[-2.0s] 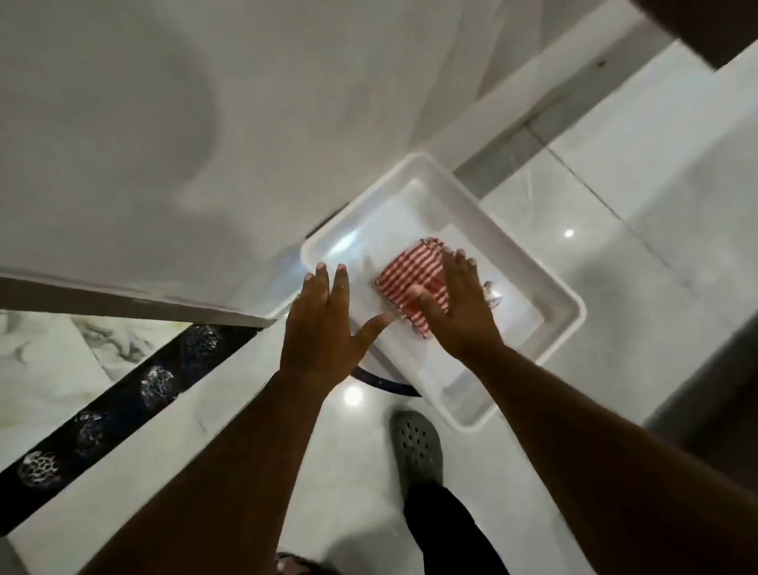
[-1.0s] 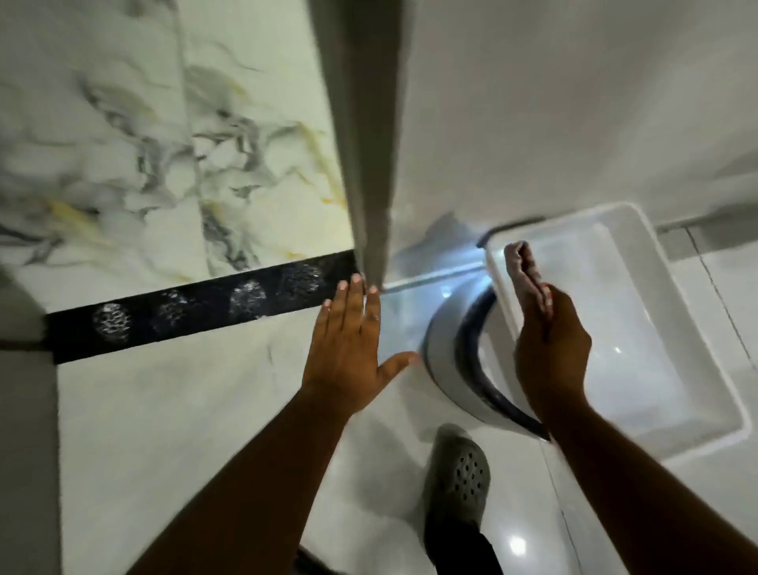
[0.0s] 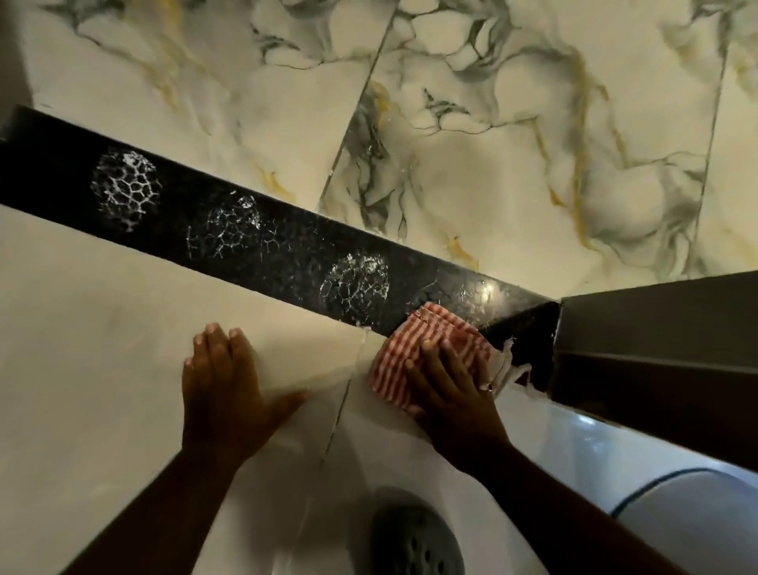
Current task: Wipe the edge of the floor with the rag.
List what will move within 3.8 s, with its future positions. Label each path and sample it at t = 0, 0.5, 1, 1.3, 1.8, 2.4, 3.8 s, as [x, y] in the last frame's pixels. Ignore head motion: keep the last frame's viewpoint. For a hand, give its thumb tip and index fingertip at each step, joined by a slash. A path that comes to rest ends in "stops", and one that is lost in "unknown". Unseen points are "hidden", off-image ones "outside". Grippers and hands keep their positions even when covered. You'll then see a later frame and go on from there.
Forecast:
red and white checked rag: [434, 357] [472, 356] [508, 336] [432, 366] [407, 388] [396, 385] [318, 283]
left hand: [309, 386]/[236, 346] [320, 397]/[238, 336] [308, 380]/[231, 326] [302, 376]/[228, 326] [300, 367]/[228, 315] [272, 352]/[222, 317] [200, 327]/[110, 292]
right hand: [413, 401]/[412, 362] [446, 395]/[459, 351] [484, 380]/[505, 339] [414, 409]/[421, 365] [386, 426]/[379, 383] [377, 422]/[376, 385] [286, 320]/[300, 275]

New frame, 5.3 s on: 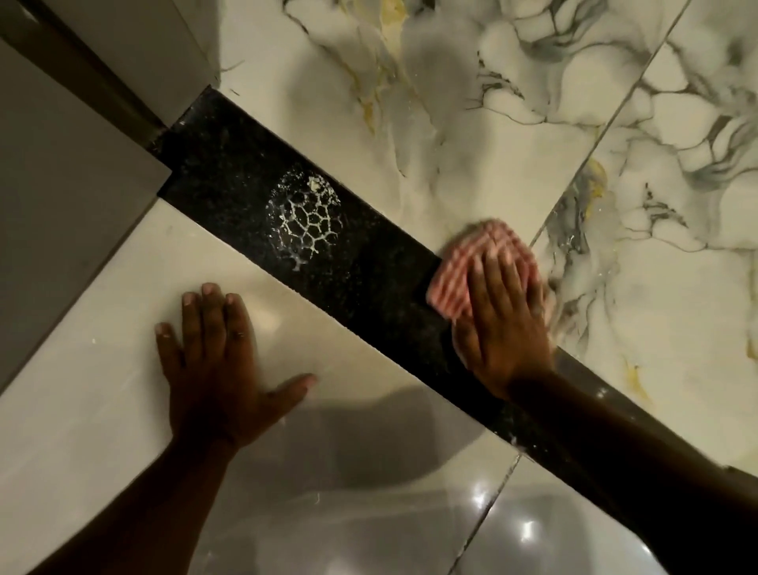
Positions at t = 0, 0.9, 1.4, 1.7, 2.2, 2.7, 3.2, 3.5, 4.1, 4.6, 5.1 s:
red and white checked rag: [488, 279] [330, 236] [270, 257] [306, 177] [227, 145] [222, 163] [305, 267] [383, 190] [413, 228] [448, 250] [547, 320]
left hand: [308, 371]/[225, 301] [275, 334]/[169, 294] [274, 332]/[173, 299] [274, 335]/[170, 297] [275, 340]/[172, 299] [280, 344]/[178, 300] [285, 344]/[182, 305] [279, 343]/[175, 300] [278, 339]/[174, 294] [285, 342]/[178, 295] [317, 359]/[214, 314]
right hand: [461, 307]/[477, 261] [312, 283]/[313, 239] [253, 306]/[242, 262] [285, 214]/[295, 168] [202, 176]/[200, 135] [197, 210]/[185, 160] [277, 318]/[274, 278] [364, 222]/[374, 181] [386, 259]/[402, 216] [418, 275]/[441, 238] [520, 340]/[543, 299]

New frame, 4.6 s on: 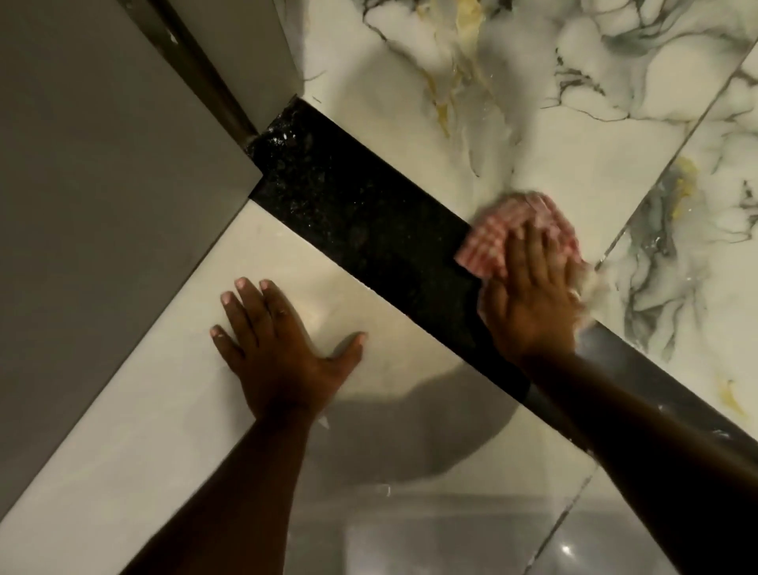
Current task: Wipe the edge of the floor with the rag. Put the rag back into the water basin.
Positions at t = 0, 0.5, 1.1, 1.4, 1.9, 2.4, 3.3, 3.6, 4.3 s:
red and white checked rag: [523, 249] [630, 325] [734, 465] [702, 435] outside outside hidden hidden outside
left hand: [358, 335]/[264, 286] [390, 353]/[295, 305] [525, 459]/[459, 387] [530, 467]/[467, 388] [538, 489]/[488, 390] [564, 514]/[513, 396] unknown
right hand: [493, 274]/[515, 237] [600, 344]/[624, 303] [691, 477]/[720, 446] [676, 450]/[699, 417] [757, 481]/outside [750, 509]/outside unknown

